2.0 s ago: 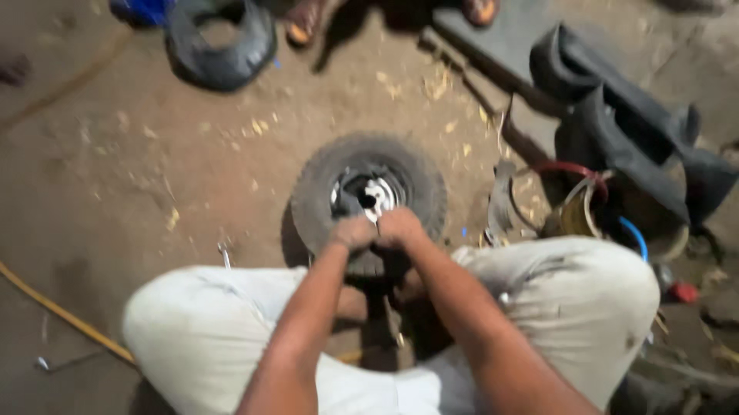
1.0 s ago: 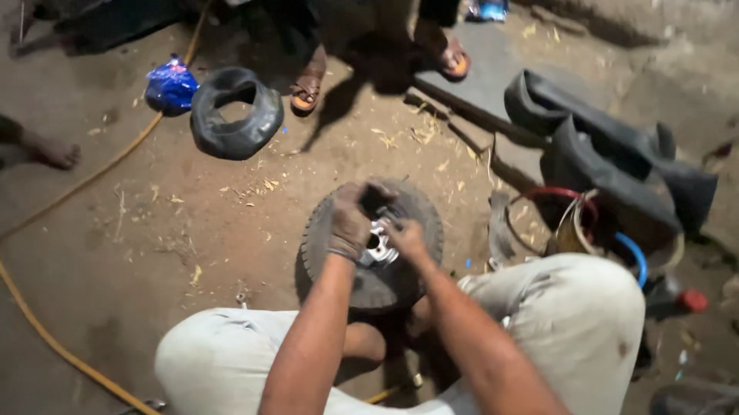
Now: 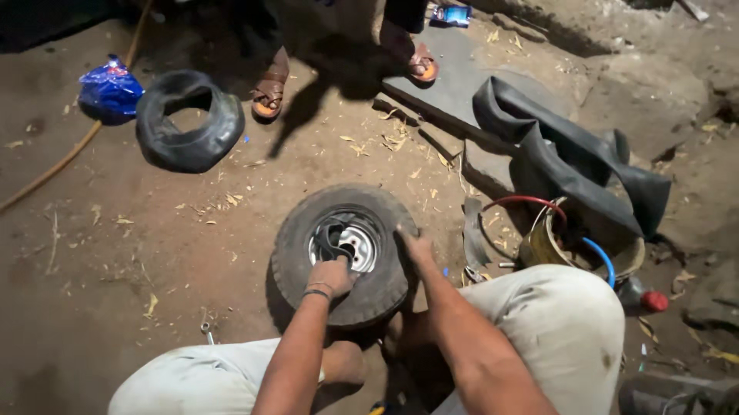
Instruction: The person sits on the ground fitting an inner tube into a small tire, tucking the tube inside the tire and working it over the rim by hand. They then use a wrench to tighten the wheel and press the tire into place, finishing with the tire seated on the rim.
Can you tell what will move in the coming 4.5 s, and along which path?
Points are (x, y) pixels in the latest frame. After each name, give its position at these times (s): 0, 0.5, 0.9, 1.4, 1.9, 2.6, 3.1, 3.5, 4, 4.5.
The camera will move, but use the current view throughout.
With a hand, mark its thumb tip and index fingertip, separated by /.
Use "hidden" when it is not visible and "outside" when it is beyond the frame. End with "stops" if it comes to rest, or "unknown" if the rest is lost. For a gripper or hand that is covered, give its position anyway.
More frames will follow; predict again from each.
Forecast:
small tire on a silver rim: (345, 254) (343, 257) (346, 261) (346, 258) (359, 261) stops
black rubber inner tube: (329, 242) (323, 252) (327, 259) (331, 257) (342, 272) (341, 276) (343, 281) (383, 267) (384, 263) (358, 265)
left hand: (357, 274)/(343, 265) (354, 289)/(349, 288) (367, 292)/(357, 291) (354, 288)/(343, 289) (382, 281)/(382, 278) (384, 294)/(373, 296) (384, 306)/(372, 302) (376, 314)/(373, 314) (372, 316)/(366, 307) (365, 284)/(360, 281)
right hand: (394, 220)/(410, 222) (330, 259)/(349, 253) (333, 264)/(355, 266) (346, 269)/(356, 257) (360, 267)/(351, 258) (352, 275)/(357, 272) (328, 279)/(330, 285) (312, 297)/(322, 305) (304, 271)/(313, 288) (352, 276)/(354, 267)

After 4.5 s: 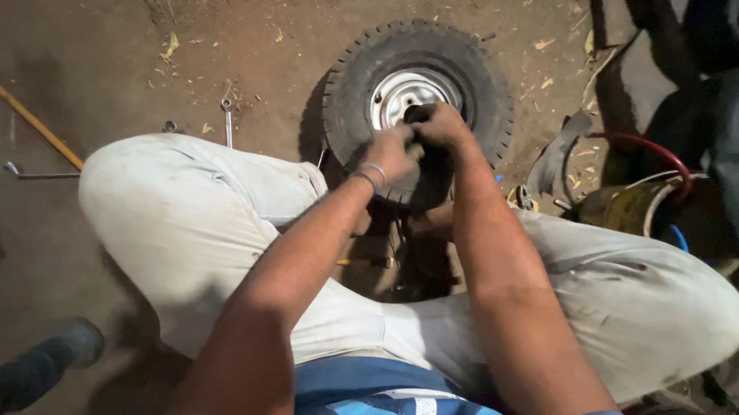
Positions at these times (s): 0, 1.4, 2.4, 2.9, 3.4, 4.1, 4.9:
left hand: (413, 143)/(409, 136) (411, 114)/(415, 96) (398, 134)/(392, 132) (411, 140)/(392, 134) (429, 137)/(414, 126) (378, 131)/(382, 123) (396, 138)/(393, 133)
right hand: (403, 125)/(409, 117) (391, 136)/(395, 123) (409, 145)/(409, 145) (470, 115)/(492, 110) (470, 101)/(496, 90) (381, 183)/(397, 136) (388, 187)/(405, 131)

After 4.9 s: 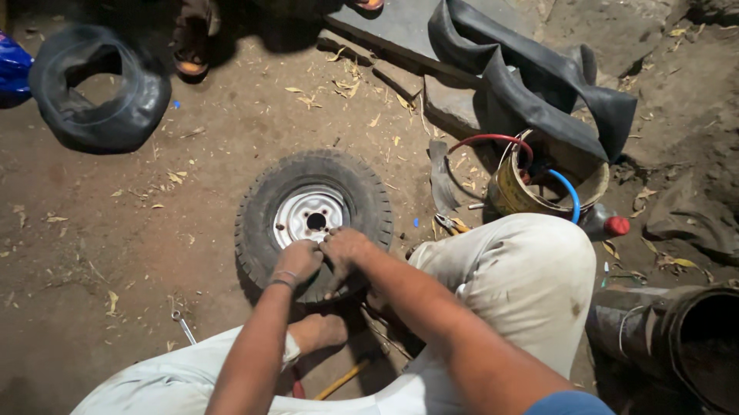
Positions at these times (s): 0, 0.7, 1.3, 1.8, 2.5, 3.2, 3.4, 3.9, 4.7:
left hand: (320, 255)/(317, 251) (304, 251)/(301, 249) (307, 255)/(307, 251) (317, 249)/(316, 240) (308, 246)/(301, 237) (313, 245)/(316, 236) (315, 241)/(316, 235) (305, 245)/(307, 241) (309, 242)/(307, 239)
right hand: (336, 297)/(324, 244) (308, 288)/(324, 253) (310, 290)/(323, 256) (320, 286)/(328, 240) (307, 280)/(327, 255) (312, 275)/(326, 252) (316, 264)/(330, 247) (299, 274)/(320, 252) (307, 281)/(316, 250)

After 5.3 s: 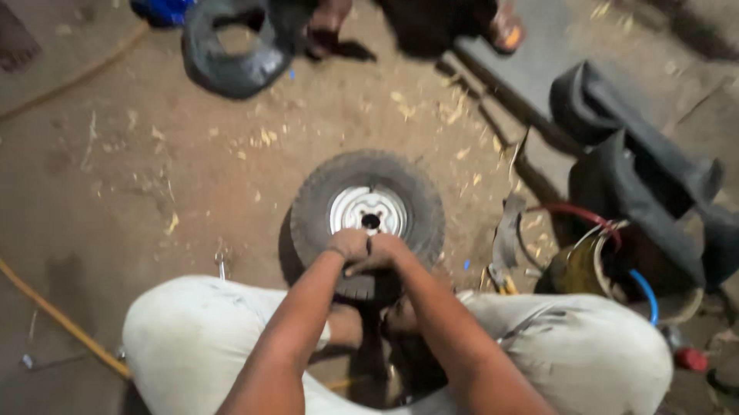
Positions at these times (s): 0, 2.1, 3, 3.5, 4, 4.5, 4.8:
metal tire lever: hidden hidden (340, 216) (372, 228) (386, 238) (367, 205) (382, 206)
left hand: (362, 250)/(361, 247) (247, 163)/(247, 178) (261, 139)/(235, 116) (239, 160)/(201, 113) (277, 168)/(270, 131) (348, 198)/(355, 172) (349, 193)/(357, 189)
right hand: (347, 281)/(358, 257) (384, 316)/(386, 311) (326, 227)/(335, 213) (374, 241)/(388, 235) (380, 234)/(390, 241) (369, 228)/(379, 210) (406, 242)/(411, 243)

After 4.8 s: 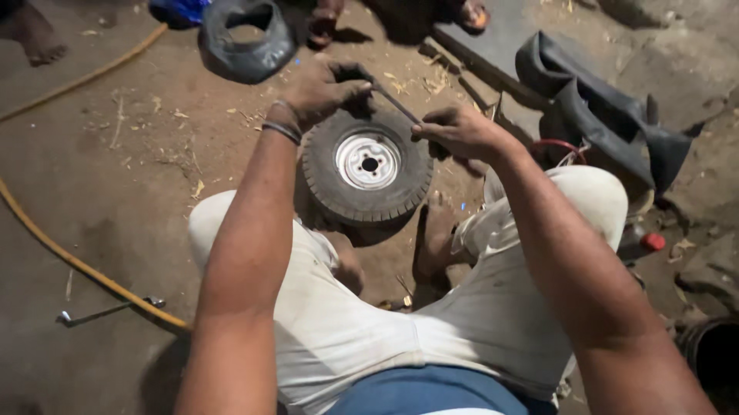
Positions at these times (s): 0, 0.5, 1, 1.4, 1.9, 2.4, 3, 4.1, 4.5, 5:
metal tire lever: (395, 104) (362, 86) (427, 85) (431, 104) (402, 121) (418, 198) (395, 161) (394, 215) (455, 216) (432, 218)
left hand: (368, 92)/(374, 92) (321, 38)/(322, 46) unknown
right hand: (416, 131)/(419, 141) (399, 130)/(405, 133) (422, 70)/(421, 66) (431, 86)/(436, 92) (431, 89)/(427, 102) (453, 164)/(453, 174) (402, 139)/(406, 142) (403, 231)/(410, 241) (430, 214)/(444, 227) (421, 208)/(428, 206)

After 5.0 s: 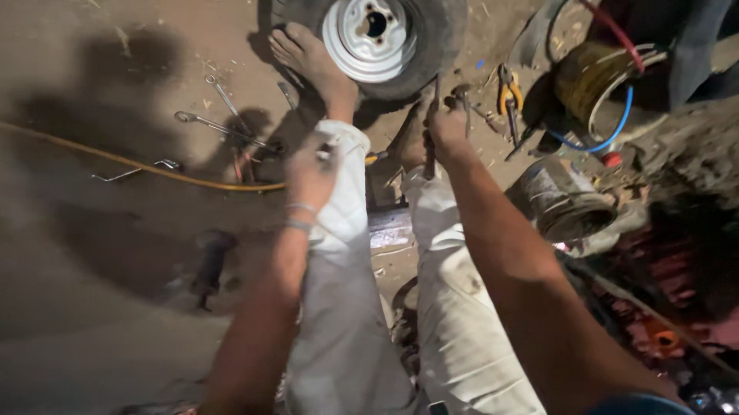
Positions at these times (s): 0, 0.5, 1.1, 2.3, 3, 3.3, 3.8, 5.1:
metal tire lever: (434, 124) (380, 103) (361, 73) (432, 92) (436, 65) (408, 90) (399, 70) hidden
left hand: (334, 153)/(327, 146) (343, 143)/(342, 141) (319, 77)/(315, 73) (491, 122)/(475, 114) (433, 128)/(425, 120) (405, 69)/(406, 73) (360, 38)/(362, 38) (237, 37)/(225, 37)
right hand: (425, 111)/(435, 95) (373, 93)/(364, 99) (379, 62)/(356, 60) (429, 103)/(437, 109) (461, 80)/(468, 71) (418, 102)/(421, 99) (417, 78)/(425, 84) (265, 26)/(253, 46)

